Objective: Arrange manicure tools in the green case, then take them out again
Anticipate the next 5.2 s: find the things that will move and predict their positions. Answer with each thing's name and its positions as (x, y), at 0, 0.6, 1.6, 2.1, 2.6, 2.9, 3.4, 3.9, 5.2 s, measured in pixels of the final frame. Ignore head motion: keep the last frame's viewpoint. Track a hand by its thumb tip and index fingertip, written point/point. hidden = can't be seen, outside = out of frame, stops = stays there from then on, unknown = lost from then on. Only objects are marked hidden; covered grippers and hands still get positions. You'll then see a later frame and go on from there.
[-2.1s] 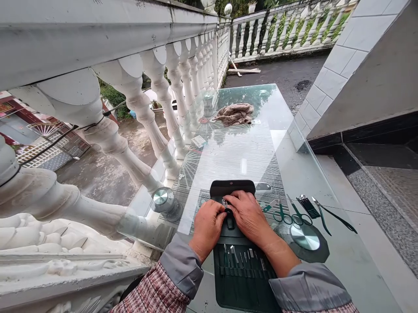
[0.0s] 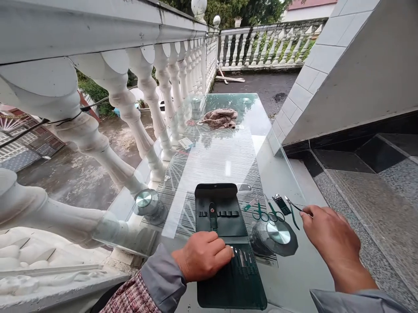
dark-handled cuticle nipper: (295, 210) (246, 218) (225, 236) (227, 245) (243, 239) (244, 237) (235, 222) (238, 220) (233, 229)
left hand: (230, 253)/(224, 260) (232, 236)/(231, 240) (230, 238)/(226, 249) (232, 245)/(227, 254) (224, 232)/(225, 246) (224, 235)/(224, 245) (226, 235)/(222, 245) (227, 237)/(229, 240) (229, 238)/(229, 228)
right hand: (303, 212)/(301, 213) (253, 221)/(251, 222) (237, 241)/(231, 223) (243, 246)/(237, 230) (259, 246)/(251, 239) (261, 242)/(253, 236) (248, 228)/(245, 219) (247, 226)/(244, 227) (277, 204)/(276, 200)

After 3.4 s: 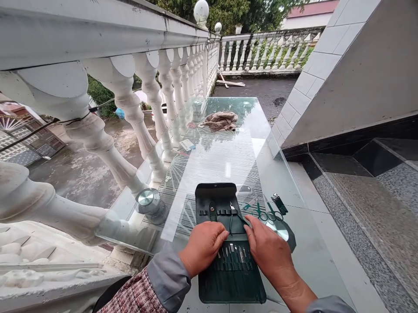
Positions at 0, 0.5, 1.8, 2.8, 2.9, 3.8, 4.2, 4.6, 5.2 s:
dark-handled cuticle nipper: (236, 217) (235, 214) (236, 225) stops
green and silver nail clipper: (278, 204) (278, 204) (278, 201) (275, 207) (266, 209) (232, 204) (227, 208) (224, 208) (223, 210)
left hand: (226, 232)/(223, 243) (228, 234)/(229, 238) (229, 236)/(229, 226) (228, 240)/(229, 227) (228, 243)/(229, 230) (224, 240)/(224, 241) (222, 240)/(219, 247) stops
right hand: (248, 226)/(245, 217) (247, 224)/(244, 225) (276, 204)/(275, 200) (275, 200)/(273, 195) (264, 202)/(264, 199) (232, 199)/(235, 196) (226, 202)/(228, 201) (225, 202)/(225, 201) (224, 202)/(222, 201)

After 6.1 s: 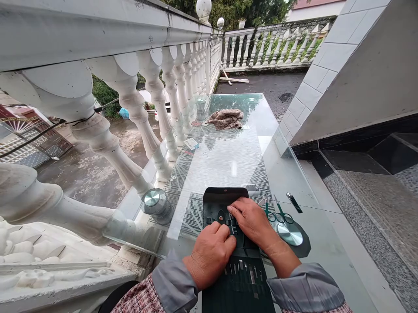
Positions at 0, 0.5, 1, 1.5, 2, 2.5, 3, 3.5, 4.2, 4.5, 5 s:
slim green and silver nail clipper: (295, 203) (295, 202) (295, 199) (293, 201) (280, 201) (278, 204) (266, 210) (239, 209) (239, 211) (238, 214) (239, 220)
left hand: (233, 241)/(229, 248) (231, 240)/(238, 232) (232, 240)/(236, 235) (231, 241)/(236, 236) (232, 240)/(235, 238) (231, 240)/(235, 239) (233, 240)/(235, 240) (233, 241)/(235, 240) (234, 242)/(235, 239) (234, 244)/(235, 241) (234, 246)/(234, 243)
right hand: (229, 206)/(230, 213) (297, 195)/(294, 193) (296, 201)/(296, 195) (296, 206)/(292, 203) (279, 199)/(280, 195) (275, 207)/(275, 196) (263, 208)/(263, 198) (239, 207)/(236, 198) (239, 207)/(235, 198) (237, 210)/(233, 203) (239, 210)/(233, 211)

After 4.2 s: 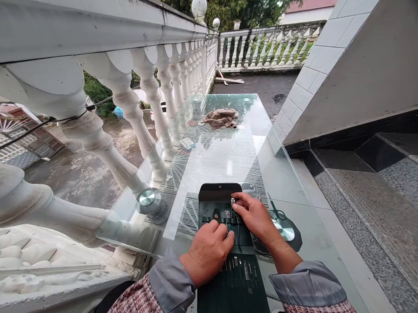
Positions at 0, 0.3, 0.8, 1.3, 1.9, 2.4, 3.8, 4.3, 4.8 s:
slim green and silver nail clipper: (233, 209) (232, 212) (233, 218) (232, 218) stops
left hand: (229, 239)/(230, 237) (229, 241)/(229, 239) (229, 244)/(228, 241) (227, 237)/(236, 228) (230, 246)/(235, 234) (231, 245)/(235, 235) (228, 243)/(239, 232) (224, 236)/(228, 234) (223, 231)/(225, 232)
right hand: (234, 205)/(230, 197) (232, 208)/(228, 201) (233, 208)/(228, 210) (238, 209)/(230, 210) (242, 225)/(239, 222) (242, 226)/(241, 223) (275, 212)/(280, 219) (287, 216)/(287, 223) (289, 217)/(289, 223)

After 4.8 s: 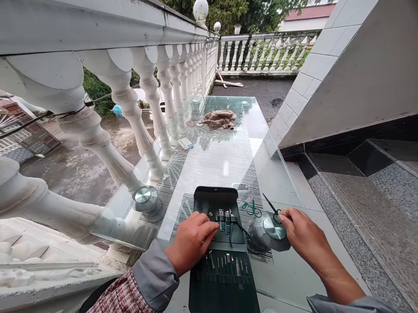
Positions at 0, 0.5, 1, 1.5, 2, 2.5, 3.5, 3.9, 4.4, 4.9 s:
small green scissors: (274, 210) (222, 239) (216, 255) (219, 244) (218, 239) (221, 236) (217, 231) stops
left hand: (216, 228)/(218, 229) (218, 228)/(214, 243) (221, 235)/(213, 252) (204, 211)/(205, 227) (205, 212)/(206, 228) (216, 237)/(210, 231) (214, 243)/(213, 233) (215, 244)/(212, 237) (218, 237)/(211, 242) (219, 247)/(211, 243)
right hand: (281, 216)/(280, 222) (230, 240)/(230, 251) (232, 279)/(216, 267) (229, 262)/(218, 263) (226, 255)/(217, 254) (233, 230)/(232, 230) (224, 239)/(220, 245) (234, 227)/(232, 221) (227, 221)/(220, 207) (237, 216)/(233, 201)

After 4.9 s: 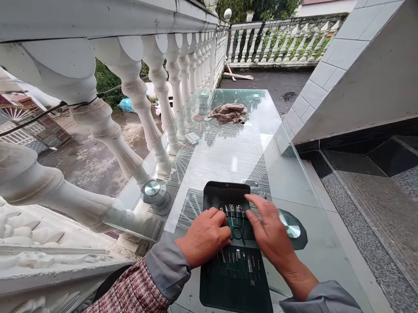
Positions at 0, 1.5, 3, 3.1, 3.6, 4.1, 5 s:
small green scissors: hidden (264, 207) hidden hidden hidden (281, 215) (281, 215)
green tweezers: (257, 202) (257, 202) (273, 211) (274, 212) (269, 203) (217, 222) (209, 240)
left hand: (230, 242)/(221, 237) (217, 210)/(220, 213) (212, 203)/(214, 203) (212, 202)/(215, 203) (209, 202)/(212, 202) (217, 214)/(213, 223) (202, 221)/(201, 232)
right hand: (251, 212)/(246, 197) (265, 205)/(261, 201) (279, 212)/(276, 214) (277, 212)/(276, 216) (278, 211)/(277, 213) (225, 228)/(222, 227) (221, 251)/(211, 246)

